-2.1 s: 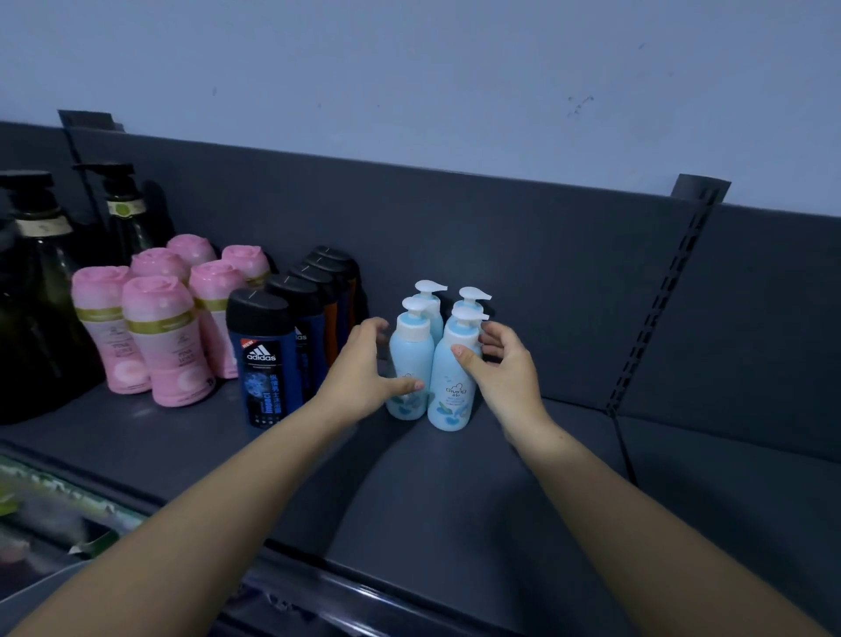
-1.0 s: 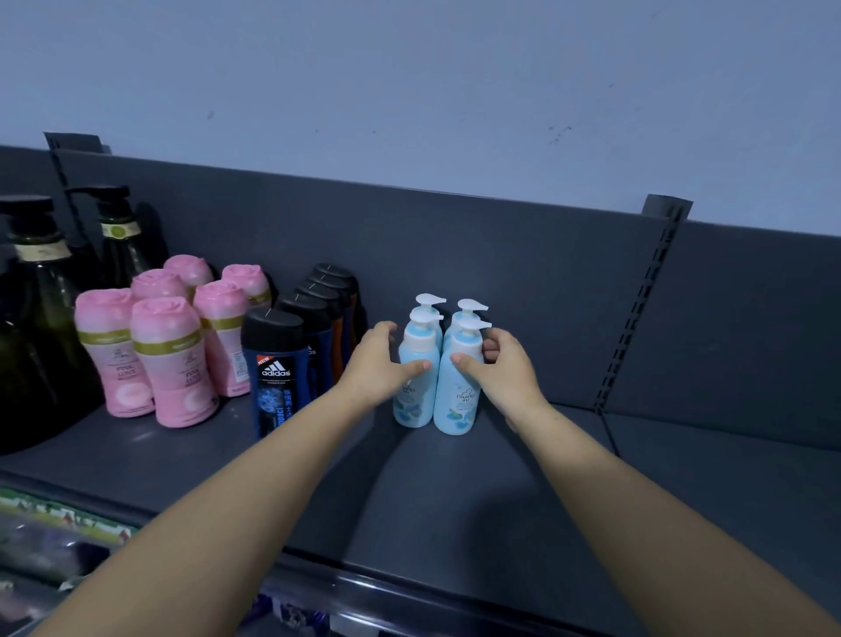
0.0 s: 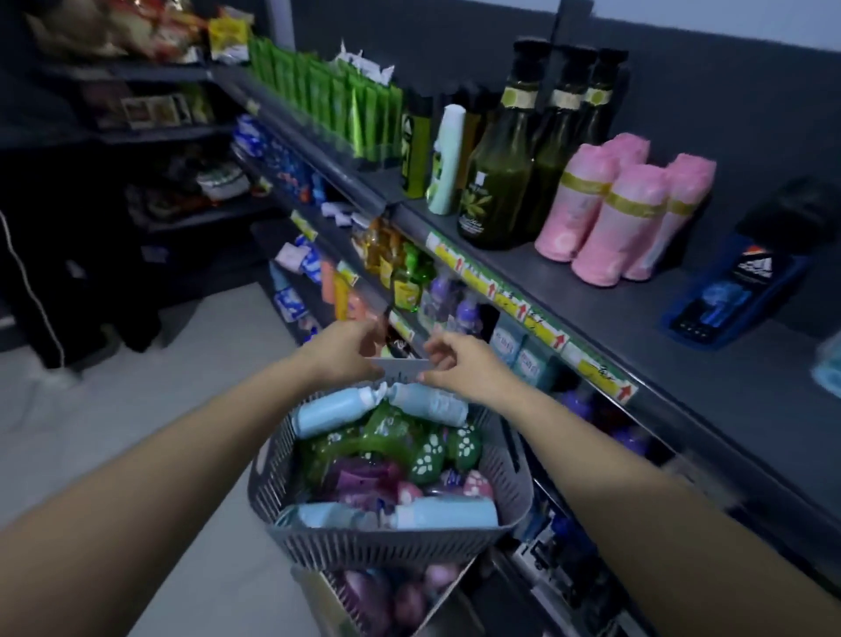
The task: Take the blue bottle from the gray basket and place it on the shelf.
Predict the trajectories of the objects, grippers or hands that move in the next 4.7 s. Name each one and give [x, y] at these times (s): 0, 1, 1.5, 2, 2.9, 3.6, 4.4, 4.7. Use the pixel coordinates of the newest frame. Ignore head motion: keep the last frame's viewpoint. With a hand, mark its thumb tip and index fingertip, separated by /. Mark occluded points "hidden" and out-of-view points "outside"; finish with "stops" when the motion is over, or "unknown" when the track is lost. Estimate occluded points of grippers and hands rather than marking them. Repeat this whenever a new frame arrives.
light blue pump bottle: [336, 410] [330, 418] [325, 424] [338, 412] [454, 304] outside outside outside
light blue pump bottle: [428, 403] [429, 407] [434, 418] [455, 392] [494, 335] outside outside outside
left hand: [384, 370]/[380, 340] [361, 417]/[355, 390] [362, 425]/[355, 411] [373, 404]/[367, 389] [477, 296]/[480, 266] outside outside outside
right hand: [416, 374]/[423, 348] [391, 426]/[405, 391] [413, 437]/[407, 416] [436, 379]/[454, 368] [495, 304]/[520, 266] outside outside outside

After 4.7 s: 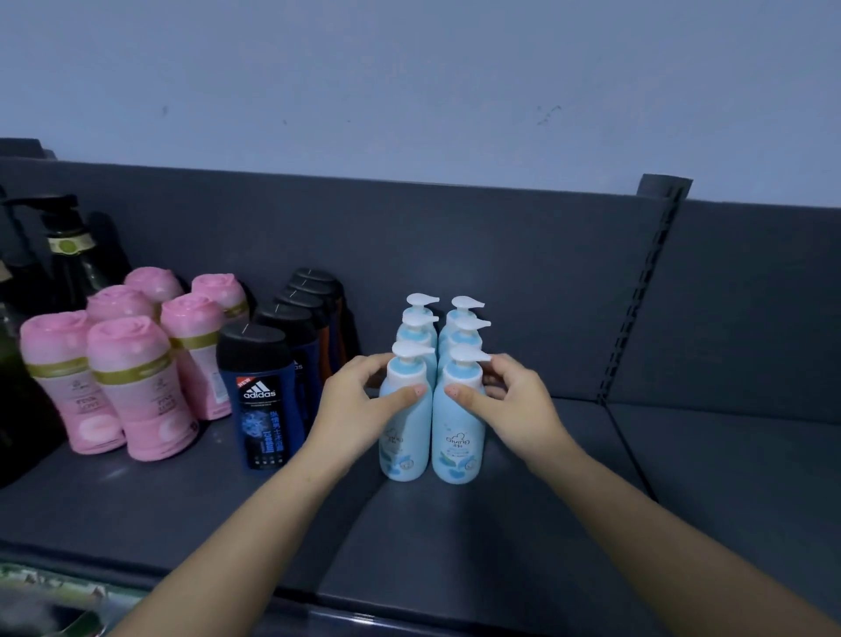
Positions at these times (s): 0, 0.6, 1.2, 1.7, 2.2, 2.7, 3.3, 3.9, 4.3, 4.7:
light blue pump bottle: [406, 418] [405, 416] [398, 390] stops
light blue pump bottle: [459, 422] [458, 421] [461, 372] stops
left hand: [424, 386]/[416, 358] [425, 385]/[415, 357] [399, 375]/[373, 336] outside outside outside outside outside outside outside
right hand: [445, 386]/[458, 369] [455, 388]/[453, 368] [393, 350]/[408, 300] [56, 450]/[49, 393] outside outside outside outside outside outside

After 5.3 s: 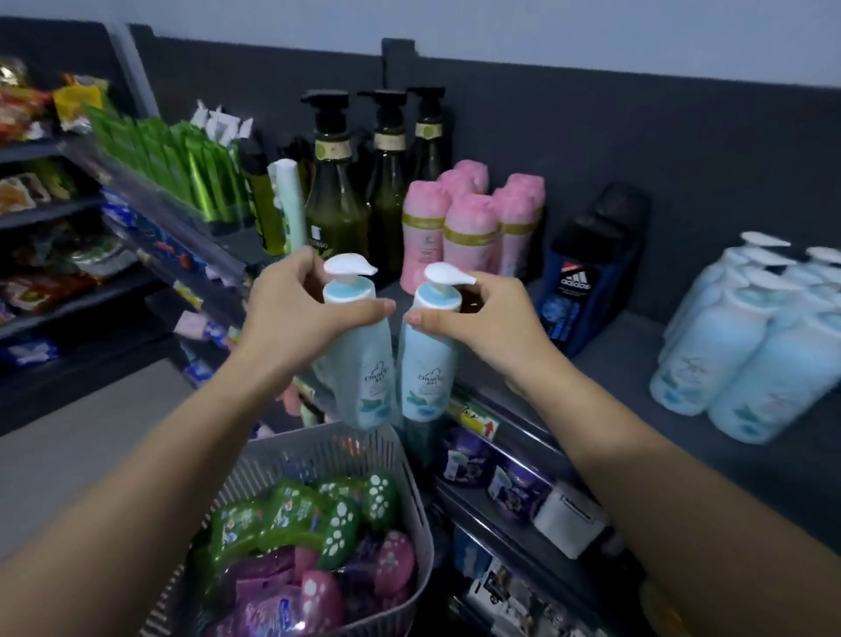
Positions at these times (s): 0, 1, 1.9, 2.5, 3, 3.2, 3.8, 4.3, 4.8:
light blue pump bottle: [359, 349] [722, 390] [733, 386] [719, 379] [716, 384] [713, 384] [718, 381] stops
light blue pump bottle: [430, 348] [789, 425] [778, 423] [776, 421] [771, 420] [765, 422] stops
left hand: [395, 304]/[344, 291] [787, 367]/[717, 332] [805, 317]/[782, 304] [788, 363]/[773, 319] [766, 362]/[785, 318] [767, 363]/[770, 315] [793, 320]/[786, 288] [806, 323]/[797, 301] [803, 321]/[795, 302]
right hand: [405, 317]/[420, 290] [795, 380]/[815, 353] [786, 379]/[810, 348] [802, 382]/[823, 351] [802, 383]/[836, 356] [796, 384]/[818, 362] [814, 382]/outside [815, 380]/[840, 361] [824, 378]/outside

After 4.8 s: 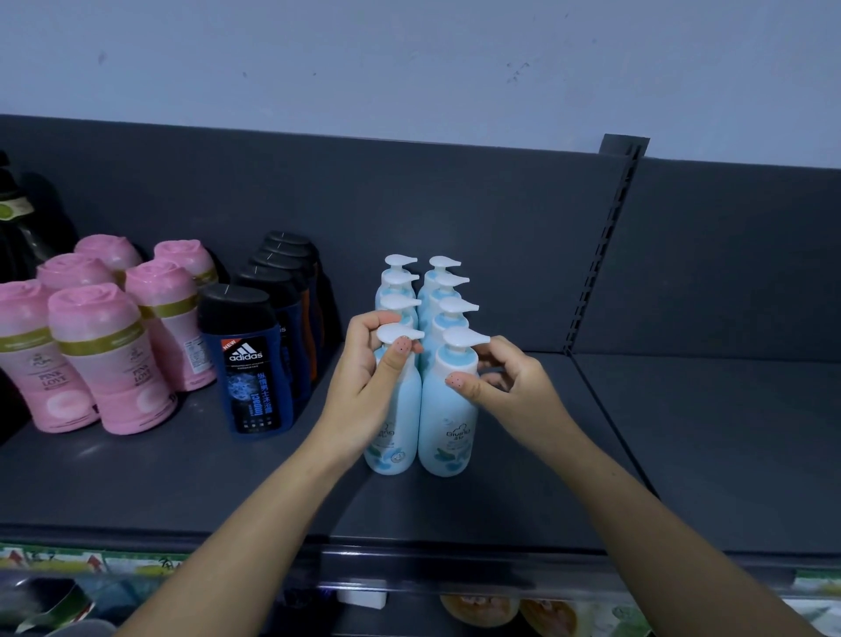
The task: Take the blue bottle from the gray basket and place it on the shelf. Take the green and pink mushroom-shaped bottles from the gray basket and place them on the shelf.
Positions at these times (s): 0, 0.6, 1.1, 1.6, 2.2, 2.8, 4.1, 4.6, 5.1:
light blue pump bottle: [398, 314] [398, 314] [401, 315] [391, 329] stops
left hand: [408, 341]/[407, 321] [377, 293]/[381, 274] [399, 296]/[403, 281] [341, 311]/[332, 284] outside outside outside outside outside
right hand: [445, 374]/[450, 360] [477, 332]/[455, 341] [482, 329]/[462, 352] [448, 306]/[442, 290] outside outside outside outside outside

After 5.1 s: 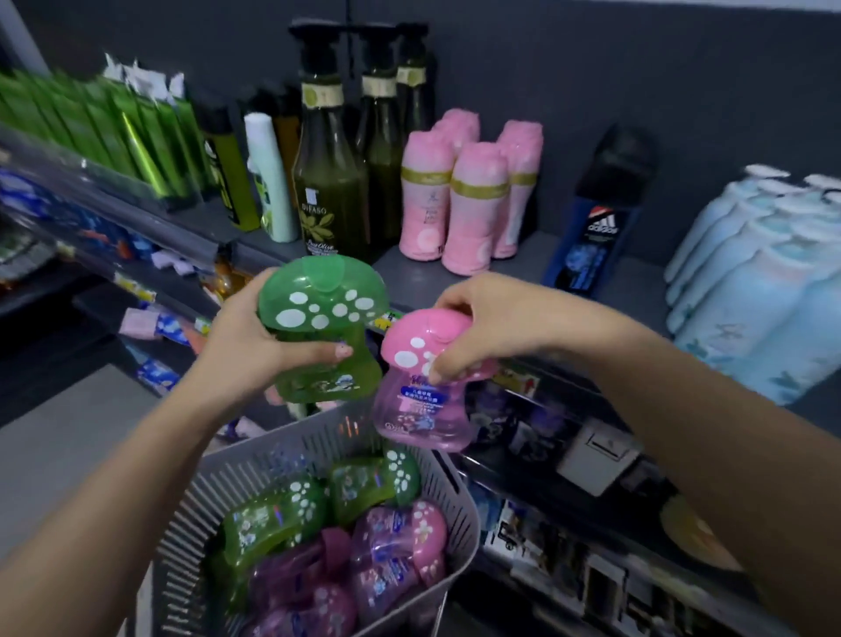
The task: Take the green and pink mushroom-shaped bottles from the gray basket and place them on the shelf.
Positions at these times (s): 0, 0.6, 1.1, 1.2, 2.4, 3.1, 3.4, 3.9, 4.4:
green mushroom-shaped bottle: [325, 328] [727, 311] outside outside outside outside outside stops
pink mushroom-shaped bottle: [431, 378] outside outside outside outside outside outside outside outside
left hand: [359, 371]/[328, 283] [730, 363]/[727, 243] outside outside outside outside outside outside outside
right hand: [428, 376]/[433, 341] outside outside outside outside outside outside outside outside

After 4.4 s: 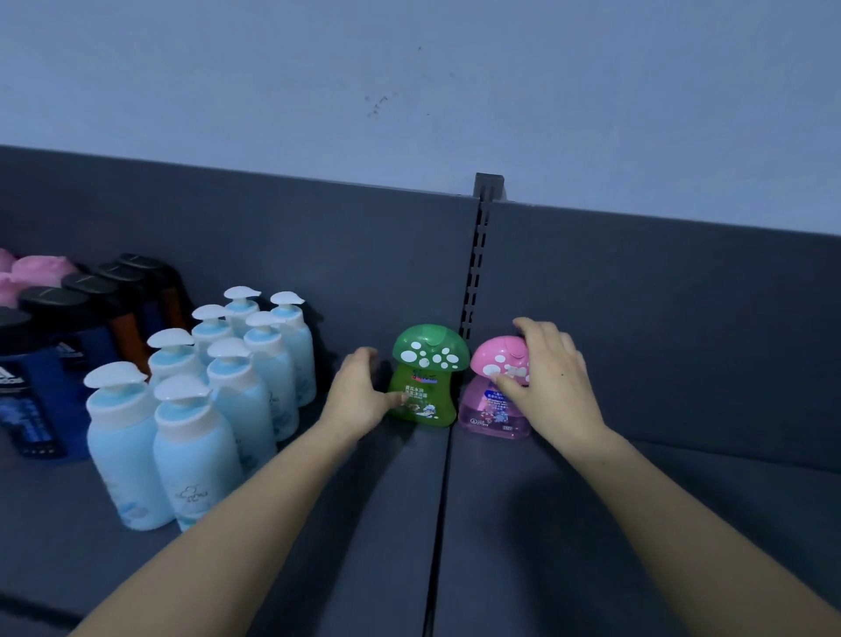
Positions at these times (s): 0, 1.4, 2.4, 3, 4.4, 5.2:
right hand: [493, 368]/[514, 316] outside outside outside outside outside

